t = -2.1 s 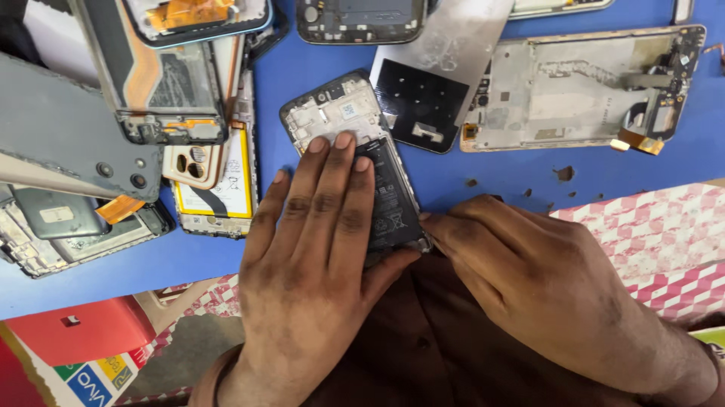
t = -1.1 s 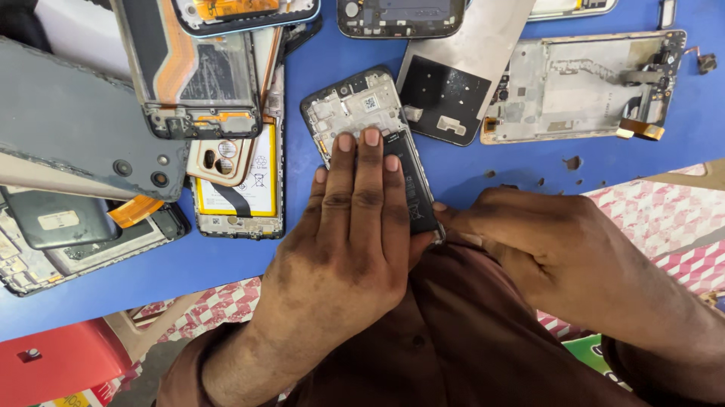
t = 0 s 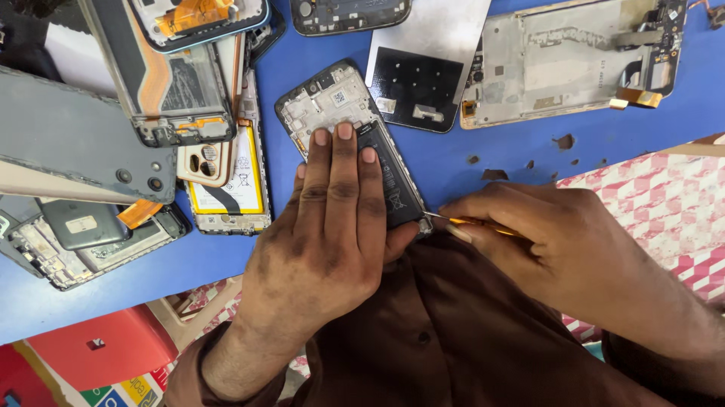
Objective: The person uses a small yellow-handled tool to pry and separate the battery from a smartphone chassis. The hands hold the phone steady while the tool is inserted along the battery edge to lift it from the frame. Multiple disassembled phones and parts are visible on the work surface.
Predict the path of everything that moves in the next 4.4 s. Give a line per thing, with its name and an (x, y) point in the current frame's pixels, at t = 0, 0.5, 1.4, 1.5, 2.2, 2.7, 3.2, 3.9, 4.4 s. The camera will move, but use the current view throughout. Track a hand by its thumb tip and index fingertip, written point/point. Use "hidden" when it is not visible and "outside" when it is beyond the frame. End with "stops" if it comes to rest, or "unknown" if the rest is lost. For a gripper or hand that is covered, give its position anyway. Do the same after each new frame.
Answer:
open smartphone chassis with black battery: (353, 163) (352, 163) (352, 158) (352, 158) (348, 160) (342, 163) (341, 158) (339, 158) (340, 144)
small yellow-handled screwdriver: (476, 224) (452, 218) (436, 209) (434, 209) (470, 195) (462, 207) (427, 210) (433, 206) (443, 194)
left hand: (416, 216)/(357, 149) (416, 216)/(357, 153) (410, 212)/(357, 151) (412, 213)/(357, 153) (412, 214)/(357, 156) (407, 215)/(352, 156) (412, 234)/(342, 144) (397, 252)/(351, 132) (385, 249)/(345, 114)
right hand: (467, 235)/(461, 214) (454, 230)/(457, 218) (449, 218)/(435, 194) (447, 217)/(431, 191) (444, 208)/(437, 187) (430, 215)/(434, 194) (425, 226)/(430, 209) (420, 226)/(434, 201) (429, 215)/(450, 193)

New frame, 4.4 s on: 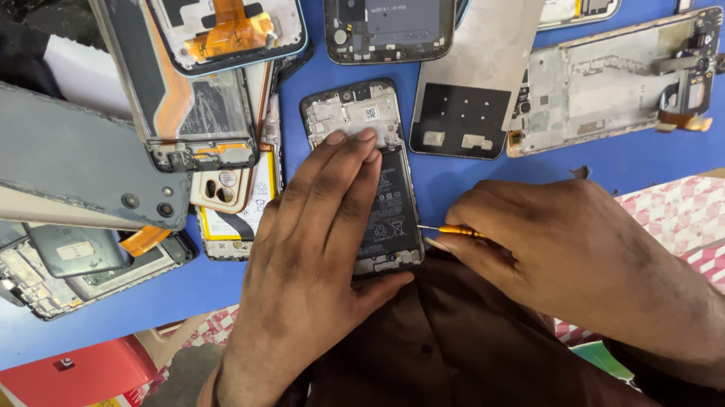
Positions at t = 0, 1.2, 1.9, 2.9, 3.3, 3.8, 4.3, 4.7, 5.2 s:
open smartphone chassis with black battery: (362, 180) (363, 180) (369, 182) (362, 173) (363, 177) (368, 184) (365, 188) (368, 185) (381, 186)
small yellow-handled screwdriver: (462, 231) (432, 251) (492, 233) (428, 236) (430, 248) (432, 257) (461, 269) (426, 249) (438, 259)
left hand: (402, 285)/(373, 154) (409, 282)/(380, 161) (410, 282)/(386, 164) (404, 276)/(380, 155) (404, 279)/(382, 159) (408, 278)/(382, 165) (406, 281)/(382, 167) (405, 282)/(386, 162) (412, 276)/(396, 159)
right hand: (448, 252)/(469, 230) (438, 241)/(432, 234) (447, 237)/(454, 218) (436, 237)/(440, 235) (437, 239)/(435, 228) (446, 263)/(445, 242) (436, 262)/(451, 254) (430, 249)/(439, 243) (447, 264)/(452, 248)

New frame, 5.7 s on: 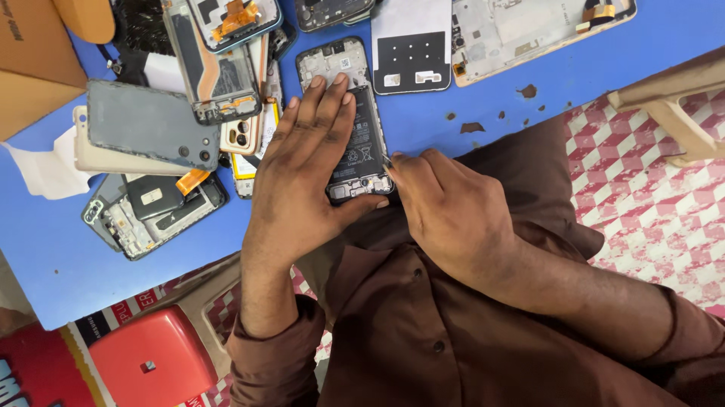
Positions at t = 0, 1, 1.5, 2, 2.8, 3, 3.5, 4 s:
open smartphone chassis with black battery: (346, 121) (339, 124) (333, 116) (335, 110) (340, 108) (338, 105) (334, 106) (330, 112)
small yellow-handled screwdriver: (389, 166) (386, 166) (379, 157) (388, 149) (400, 140) (398, 140) (390, 142) (388, 141)
left hand: (382, 203)/(350, 95) (368, 181)/(341, 97) (370, 163)/(346, 93) (376, 161)/(359, 97) (383, 166)/(360, 93) (382, 167)/(361, 85) (380, 163)/(359, 85) (377, 165)/(349, 85)
right hand: (393, 176)/(399, 163) (396, 177)/(396, 165) (388, 170)/(388, 160) (398, 162)/(402, 155) (414, 155)/(415, 147) (413, 153)/(409, 145) (404, 159)/(411, 151) (405, 159)/(418, 155)

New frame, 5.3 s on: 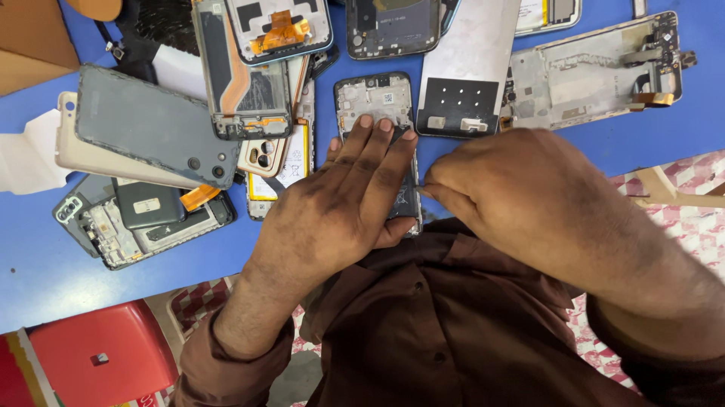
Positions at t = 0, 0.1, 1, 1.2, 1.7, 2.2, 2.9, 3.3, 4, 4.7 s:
open smartphone chassis with black battery: (379, 157) (377, 158) (376, 157) (375, 158) (370, 163) (366, 166) (375, 167) stops
small yellow-handled screwdriver: (424, 188) (422, 187) (423, 199) (424, 204) (421, 200) (423, 208) (431, 199) (422, 201) (463, 184) (421, 198)
left hand: (418, 218)/(401, 133) (417, 217)/(398, 133) (411, 228)/(395, 132) (411, 227)/(393, 134) (409, 245)/(348, 120) (404, 239)/(356, 128) (409, 227)/(386, 144) (405, 227)/(383, 142) (407, 229)/(384, 141) (413, 226)/(383, 139)
right hand: (423, 196)/(454, 196) (453, 206)/(470, 204) (428, 204)/(430, 190) (426, 206)/(427, 182) (431, 215)/(431, 204) (427, 211)/(432, 203) (433, 209)/(448, 214) (427, 217)/(433, 212) (433, 197)/(441, 189) (423, 205)/(424, 196)

